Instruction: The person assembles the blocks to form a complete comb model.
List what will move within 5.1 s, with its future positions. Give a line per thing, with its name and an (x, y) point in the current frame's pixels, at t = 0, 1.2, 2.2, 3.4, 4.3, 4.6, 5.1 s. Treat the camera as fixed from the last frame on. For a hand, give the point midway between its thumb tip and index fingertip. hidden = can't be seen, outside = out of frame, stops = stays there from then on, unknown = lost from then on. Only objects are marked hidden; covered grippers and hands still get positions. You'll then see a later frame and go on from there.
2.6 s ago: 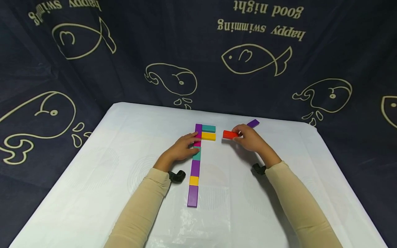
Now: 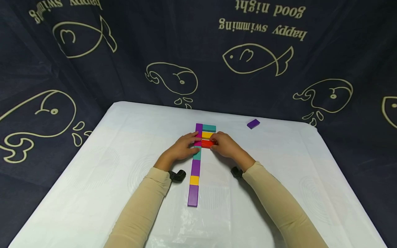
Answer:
small purple rectangular block: (253, 124) (253, 124) (253, 123) (253, 128) (254, 130) (251, 131) (242, 131)
right hand: (211, 145) (219, 138) (252, 123) (253, 128) (256, 131) (254, 130) (244, 132)

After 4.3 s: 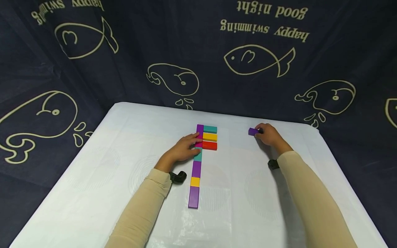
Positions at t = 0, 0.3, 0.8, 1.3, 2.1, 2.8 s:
small purple rectangular block: (255, 132) (252, 132) (243, 132) (229, 139) (216, 150) (210, 153)
right hand: (257, 132) (255, 132) (245, 133) (230, 140) (216, 151) (211, 155)

